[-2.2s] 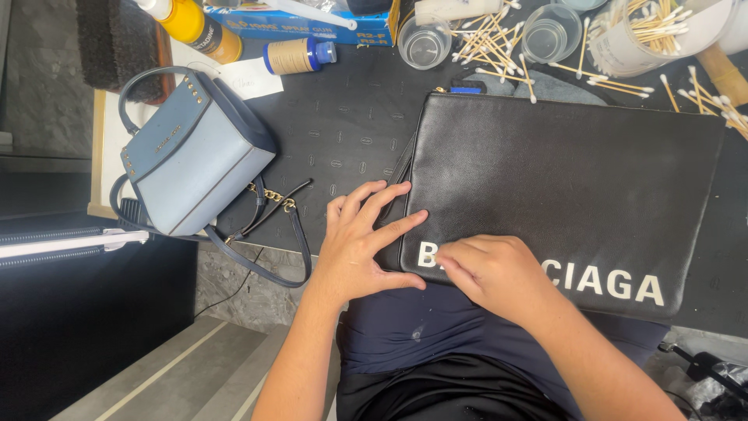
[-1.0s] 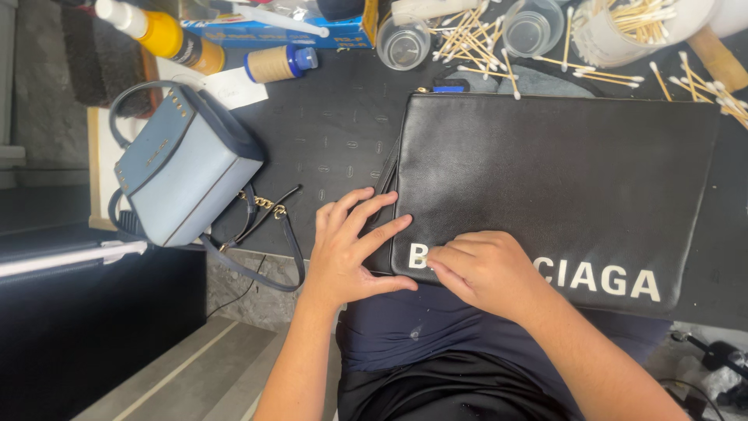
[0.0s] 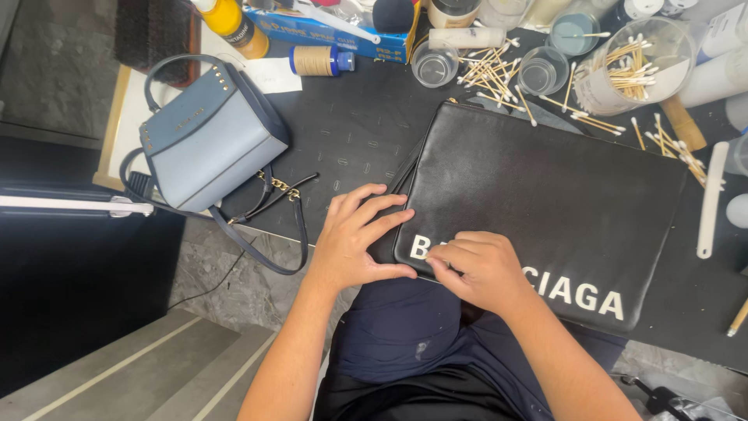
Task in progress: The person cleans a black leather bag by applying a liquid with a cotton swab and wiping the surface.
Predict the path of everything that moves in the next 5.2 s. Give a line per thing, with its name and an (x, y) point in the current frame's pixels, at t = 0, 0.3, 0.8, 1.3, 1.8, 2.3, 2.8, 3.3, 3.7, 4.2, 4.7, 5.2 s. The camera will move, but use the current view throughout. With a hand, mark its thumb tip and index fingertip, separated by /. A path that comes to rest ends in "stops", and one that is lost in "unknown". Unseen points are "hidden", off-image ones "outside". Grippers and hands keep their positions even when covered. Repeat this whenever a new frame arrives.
black Balenciaga leather pouch: (541, 210) (541, 210) (541, 210) (541, 210) (542, 219) (536, 221) (537, 216) (538, 220) (538, 222) (543, 226) stops
wooden cotton swab: (427, 253) (428, 249) (433, 241) (508, 236) (506, 239) (513, 263) (480, 263) (485, 288) (486, 290) (487, 268) stops
left hand: (415, 277)/(409, 216) (414, 277)/(411, 212) (414, 275)/(412, 213) (402, 240)/(393, 212) (427, 258)/(396, 210) (418, 264)/(426, 250) (419, 255)/(423, 237) (427, 260)/(428, 247) (427, 264)/(427, 251) (420, 255)/(414, 239) (421, 241)/(407, 216) (422, 241)/(414, 219)
right hand: (431, 259)/(433, 259) (432, 254)/(434, 252) (437, 245)/(438, 242) (510, 235)/(512, 235) (515, 235)/(505, 246) (466, 270)/(507, 270) (429, 265)/(475, 260) (432, 270)/(482, 284) (433, 271)/(484, 286) (436, 267)/(487, 269) (432, 271)/(483, 269) (433, 273)/(482, 269)

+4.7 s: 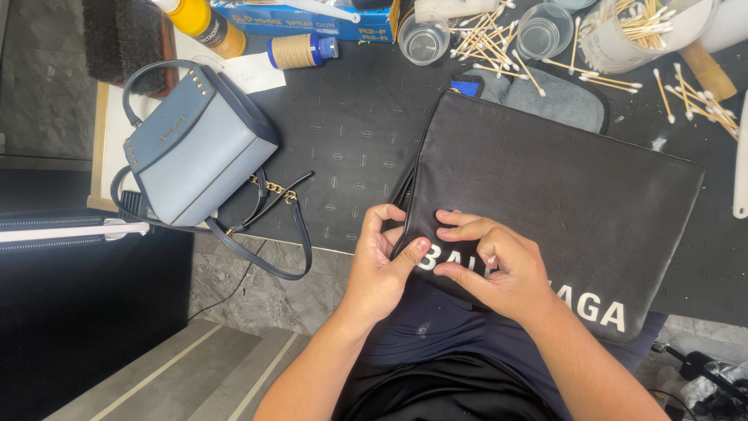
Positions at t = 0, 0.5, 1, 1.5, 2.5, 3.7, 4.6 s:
black Balenciaga leather pouch: (550, 215) (552, 218) (553, 216) (556, 213) (559, 216) (539, 211) (527, 203)
wooden cotton swab: (492, 261) (498, 259) (504, 262) (487, 261) (482, 260) outside outside
left hand: (425, 239)/(407, 215) (426, 239)/(415, 215) (424, 244)/(423, 225) (425, 258)/(423, 233) (418, 241)/(417, 225) (580, 360)/(585, 292) (625, 387)/(666, 303)
right hand: (440, 271)/(493, 264) (440, 273)/(492, 264) (444, 275)/(497, 263) (440, 267)/(491, 266) (436, 274)/(484, 259) (683, 229)/(722, 222) (701, 225)/(725, 223)

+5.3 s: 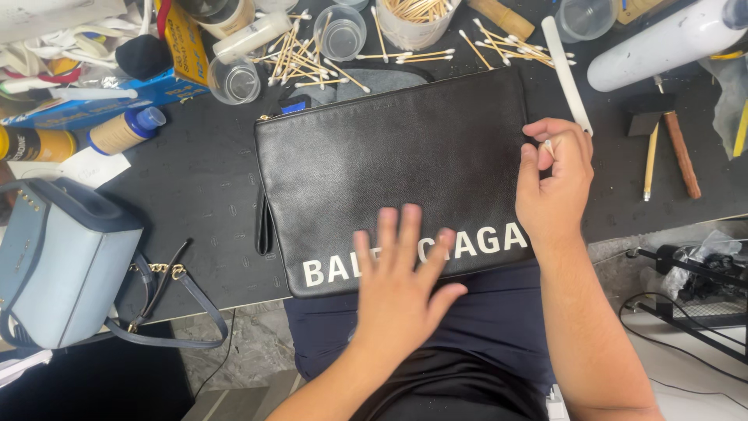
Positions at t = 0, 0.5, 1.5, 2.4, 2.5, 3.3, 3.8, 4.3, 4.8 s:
black Balenciaga leather pouch: (397, 182) (396, 183) (399, 183) (406, 179) (409, 178) (417, 177) (415, 176) (412, 178) (394, 196)
wooden cotton swab: (549, 146) (549, 148) (548, 148) (541, 140) (543, 138) (545, 138) (545, 133) (544, 136) (519, 145)
left hand: (462, 287)/(444, 227) (461, 279)/(457, 244) (405, 258)/(406, 245) (302, 273)/(270, 245) (315, 281)/(276, 246) (296, 283)/(273, 243) (299, 317)/(278, 248) (307, 297)/(288, 239) (274, 245)/(248, 221)
right hand: (529, 146)/(543, 171) (527, 148)/(544, 167) (525, 148)/(541, 172) (506, 147)/(533, 167) (508, 148)/(535, 167) (515, 156)/(535, 167) (516, 154)/(534, 165) (514, 158)/(533, 171) (497, 154)/(521, 165)

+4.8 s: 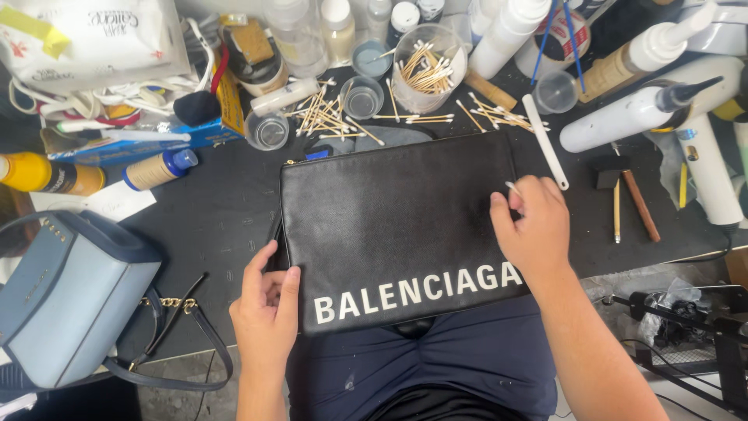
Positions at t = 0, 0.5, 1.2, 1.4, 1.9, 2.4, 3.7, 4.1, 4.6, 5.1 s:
wooden cotton swab: (514, 189) (463, 123) hidden hidden hidden hidden hidden hidden hidden hidden
wooden cotton swab: hidden hidden hidden hidden hidden (356, 68) (261, 119) (296, 167) (348, 275) (339, 282)
left hand: (295, 269)/(272, 247) (288, 266)/(284, 259) (286, 267)/(284, 263) (287, 268)/(287, 263) (285, 268)/(283, 262) (286, 268)/(284, 262) (284, 262)/(280, 259) (280, 263)/(276, 257) (292, 263)/(274, 246) (306, 271)/(268, 237)
right hand: (496, 196)/(516, 206) (463, 132)/(471, 135) (395, 45)/(388, 35) (429, 73)/(407, 65) (422, 62)/(410, 62) (369, 73)/(367, 60) (256, 125)/(258, 118) (307, 168)/(306, 164) (353, 275)/(357, 271) (340, 291)/(345, 276)

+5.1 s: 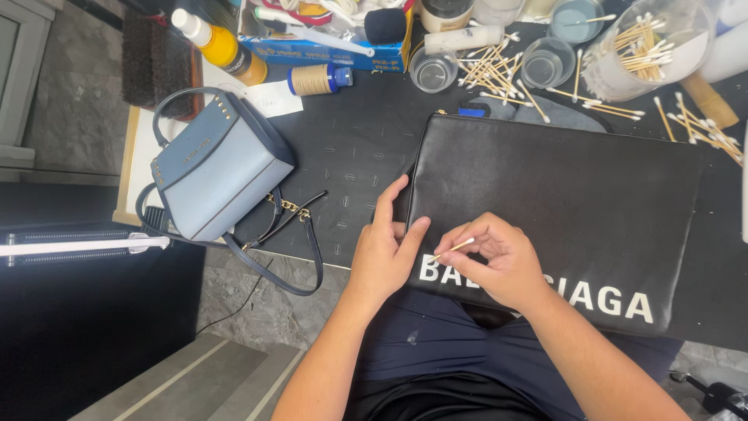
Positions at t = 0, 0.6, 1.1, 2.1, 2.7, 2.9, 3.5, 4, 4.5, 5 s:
left hand: (426, 225)/(401, 178) (414, 257)/(401, 199) (418, 244)/(407, 200) (415, 244)/(404, 218) stops
right hand: (449, 258)/(461, 246) (455, 258)/(456, 249) (448, 262)/(450, 255) (442, 259)/(450, 254) (443, 257)/(449, 252) (441, 255)/(449, 249) stops

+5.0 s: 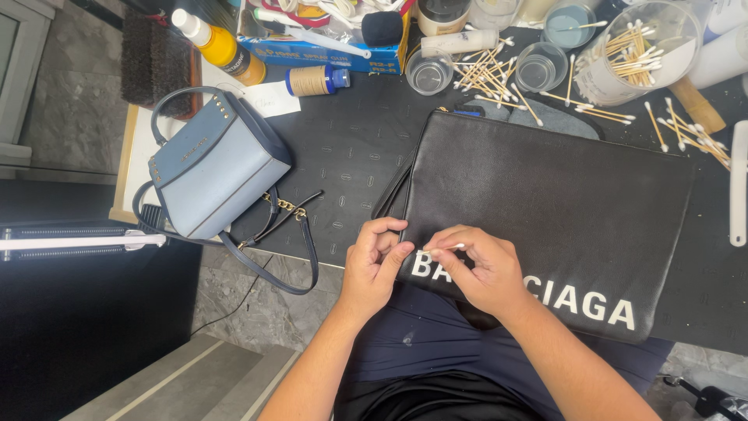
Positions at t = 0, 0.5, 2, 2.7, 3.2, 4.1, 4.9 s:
wooden cotton swab: (444, 249) (445, 249) (434, 253) (431, 66) (425, 63) (445, 256) (440, 252)
left hand: (410, 246)/(401, 224) (408, 245)/(401, 225) (402, 243)/(391, 238) (401, 243)/(395, 227) (402, 241)/(394, 224) (404, 236)/(391, 216) (409, 239)/(395, 236)
right hand: (436, 254)/(439, 249) (439, 251)/(442, 248) (427, 260)/(429, 255) (425, 71)/(430, 66) (415, 71)/(421, 63) (443, 261)/(446, 256) (436, 258)/(436, 251)

